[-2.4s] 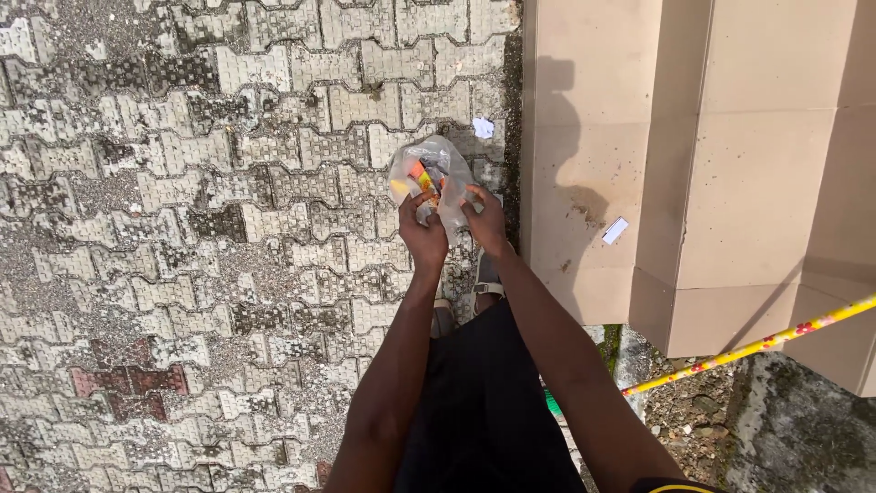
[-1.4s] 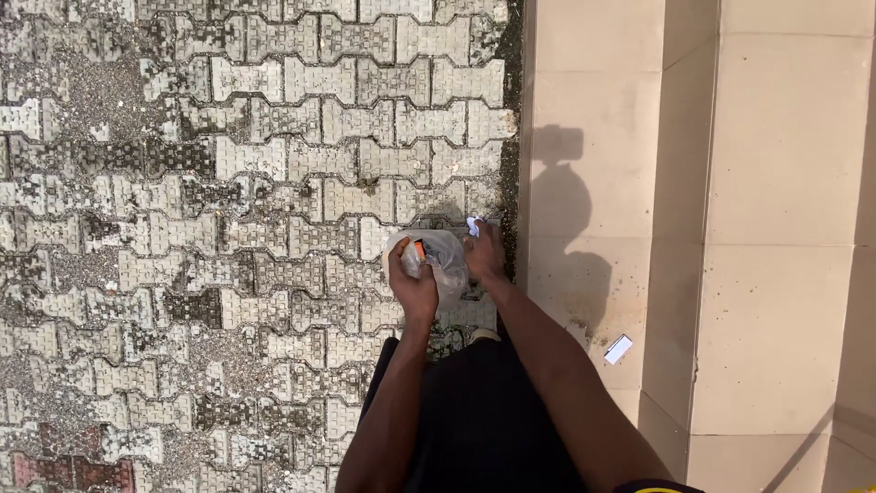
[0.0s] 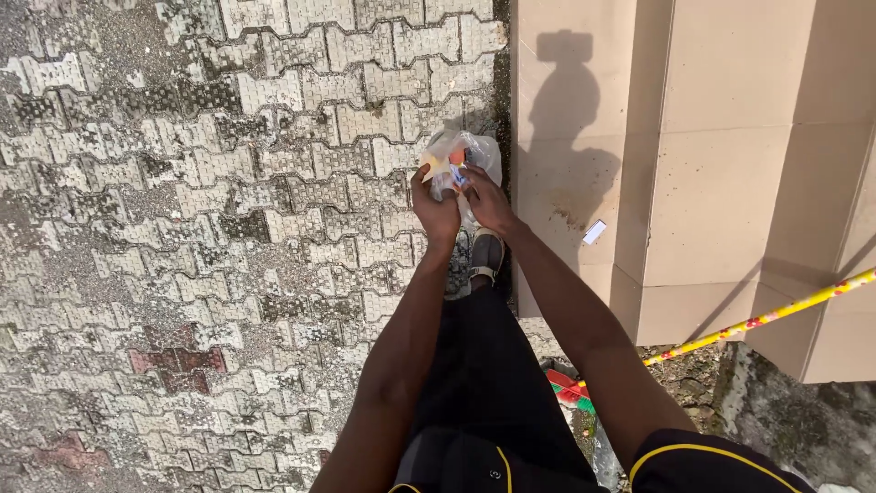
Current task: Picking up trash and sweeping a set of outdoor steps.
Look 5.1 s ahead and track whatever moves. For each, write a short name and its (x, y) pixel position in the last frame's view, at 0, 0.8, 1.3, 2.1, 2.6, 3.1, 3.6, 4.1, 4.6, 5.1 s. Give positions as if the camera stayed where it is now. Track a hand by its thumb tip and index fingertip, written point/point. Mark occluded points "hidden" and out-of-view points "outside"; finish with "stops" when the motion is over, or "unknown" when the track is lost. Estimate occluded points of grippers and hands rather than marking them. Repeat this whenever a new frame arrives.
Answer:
clear plastic bag of trash: (460, 164) (487, 246) (521, 261) (543, 262) (542, 267) (538, 256) (523, 257) (519, 253) (505, 255) (502, 294)
white rectangular paper slip: (594, 231) (594, 231) (594, 231) (590, 231) (590, 228) (575, 243) (547, 254) hidden hidden hidden
left hand: (447, 190)/(427, 164) (480, 254)/(474, 228) (505, 268)/(501, 246) (544, 272)/(537, 253) (543, 279)/(537, 260) (538, 267)/(531, 246) (518, 273)/(511, 252) (505, 277)/(502, 251) (486, 265)/(487, 236) (486, 291)/(490, 263)
right hand: (467, 187)/(460, 167) (492, 266)/(500, 253) (550, 272)/(565, 266) (579, 255)/(589, 233) (584, 245)/(590, 225) (586, 247)/(589, 239) (562, 261)/(567, 253) (523, 258)/(531, 255) (498, 286)/(497, 281) (474, 327)/(481, 315)

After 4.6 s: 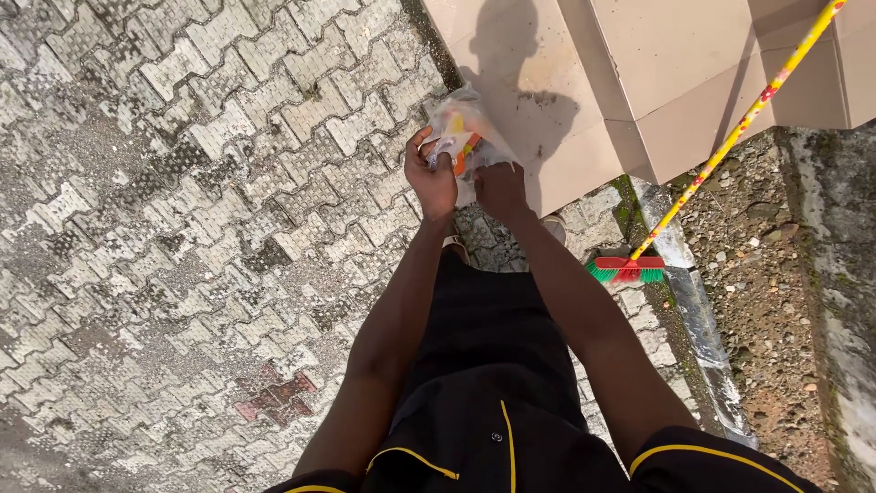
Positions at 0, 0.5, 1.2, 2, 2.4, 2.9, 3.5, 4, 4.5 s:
clear plastic bag of trash: (463, 140) (474, 170) (516, 252) (630, 337) (648, 290) (660, 262) (656, 263) (713, 268) (784, 210)
left hand: (444, 154)/(430, 126) (457, 179)/(446, 150) (548, 315)/(551, 292) (669, 400)/(684, 387) (689, 351)/(703, 340) (693, 309)/(704, 294) (706, 326)/(710, 305) (761, 321)/(771, 303) (826, 253)/(846, 237)
right hand: (478, 177)/(475, 173) (476, 227)/(478, 213) (514, 335)/(529, 307) (642, 396)/(654, 389) (675, 369)/(684, 355) (694, 332)/(704, 318) (710, 334)/(717, 324) (786, 336)/(804, 329) (868, 265)/outside

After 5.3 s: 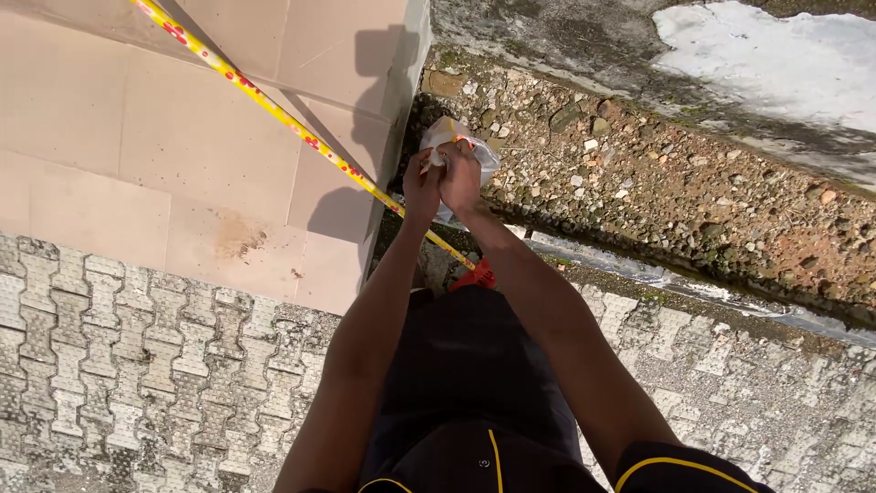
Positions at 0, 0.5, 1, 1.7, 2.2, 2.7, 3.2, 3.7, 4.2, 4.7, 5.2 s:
clear plastic bag of trash: (457, 155) (439, 136) (433, 146) (433, 168) stops
broom with yellow floral handle: (308, 137) (308, 137) (308, 137) (329, 132) (294, 118) (312, 178) (349, 369) outside outside outside outside
left hand: (436, 163)/(432, 150) (420, 165)/(413, 150) (419, 194)/(409, 195) (357, 161)/(331, 150) (340, 149)/(326, 140) (356, 200)/(350, 198) (397, 359)/(383, 332) outside/(318, 481) outside outside outside
right hand: (444, 163)/(439, 148) (423, 165)/(420, 155) (426, 190)/(434, 187) (360, 172)/(366, 135) (331, 170)/(333, 136) (346, 224)/(349, 203) (380, 378)/(377, 363) outside outside outside outside

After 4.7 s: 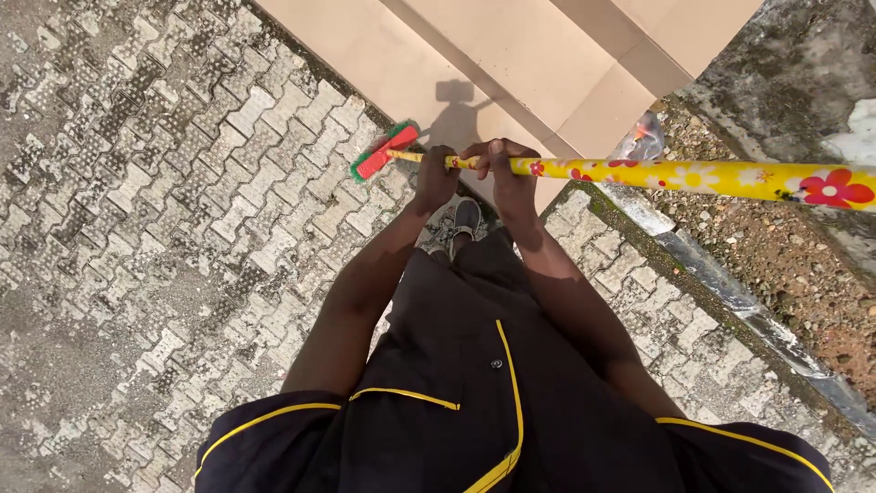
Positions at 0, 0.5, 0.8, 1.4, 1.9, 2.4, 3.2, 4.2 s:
broom with yellow floral handle: (463, 163) (466, 81) (462, 57) outside outside (509, 87) (517, 122) (549, 180)
left hand: (457, 164)/(454, 156) (464, 85)/(464, 77) (462, 69)/(464, 60) outside (419, 22)/(405, 36) (524, 116)/(507, 126) (517, 129)/(507, 129) (553, 198)/(525, 195)
right hand: (495, 143)/(478, 163) (473, 51)/(457, 70) (471, 21)/(464, 45) outside outside (555, 20)/(541, 77) (609, 134)/(579, 172) (634, 241)/(606, 256)

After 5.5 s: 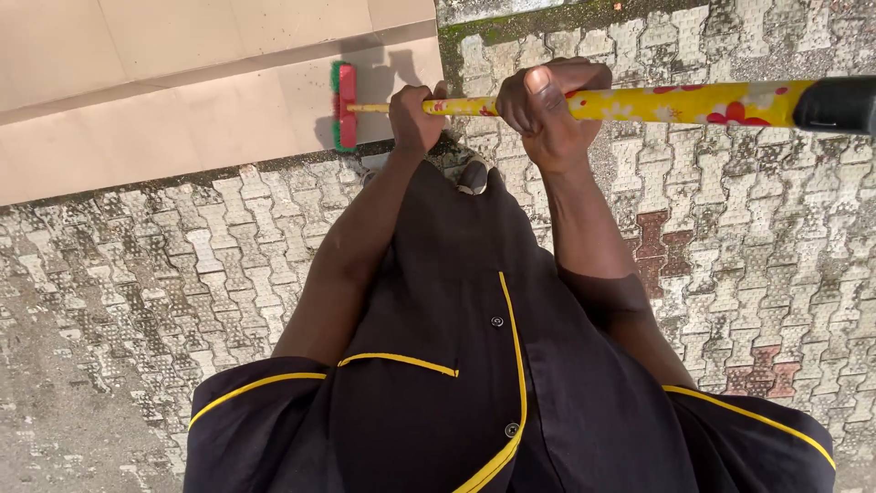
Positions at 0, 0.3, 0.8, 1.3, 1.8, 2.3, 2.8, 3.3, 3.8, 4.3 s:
broom with yellow floral handle: (439, 107) (425, 106) (514, 109) (332, 143) (203, 150) (335, 165) (284, 153) (377, 138) (424, 166) (347, 169)
left hand: (445, 88)/(431, 107) (428, 90)/(419, 100) (528, 91)/(512, 103) (375, 122)/(357, 138) (265, 123)/(260, 137) (404, 149)/(397, 152) (337, 146)/(326, 141) (415, 119)/(406, 123) (468, 156)/(449, 159) (385, 149)/(377, 161)
right hand: (541, 77)/(543, 119) (474, 99)/(485, 140) (600, 115)/(577, 165) (343, 164)/(380, 206) (116, 175)/(190, 204) (211, 195)/(270, 228) (292, 202)/(307, 214) (330, 161)/(353, 197) (435, 265)/(440, 282) (324, 213)/(362, 246)

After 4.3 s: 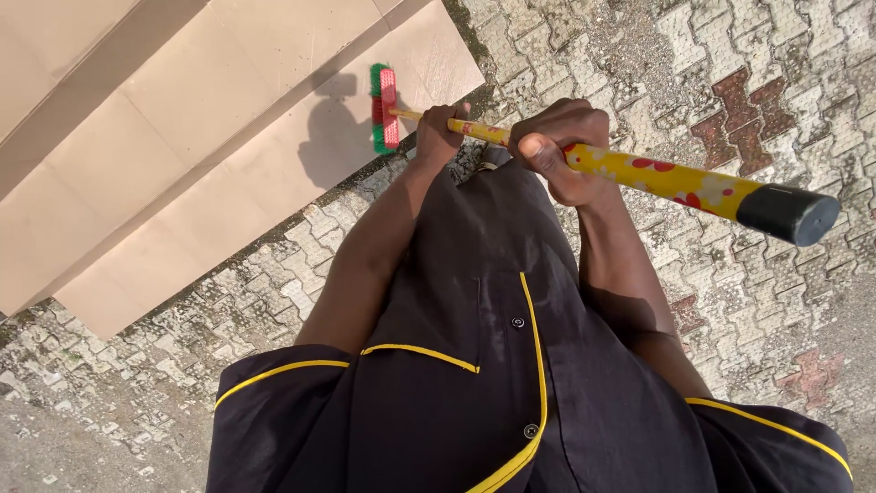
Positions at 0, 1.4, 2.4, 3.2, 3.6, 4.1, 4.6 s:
broom with yellow floral handle: (464, 127) (538, 66) (495, 97) (425, 83) (365, 94) (202, 143) (6, 50)
left hand: (469, 106)/(461, 125) (534, 54)/(528, 60) (493, 89)/(496, 77) (429, 92)/(427, 82) (374, 100)/(369, 78) (233, 99)/(241, 121) (86, 35)/(64, 51)
right hand: (532, 140)/(560, 173) (631, 37)/(617, 91) (560, 109)/(562, 109) (397, 141)/(392, 86) (318, 107)/(320, 102) (139, 111)/(191, 130) outside

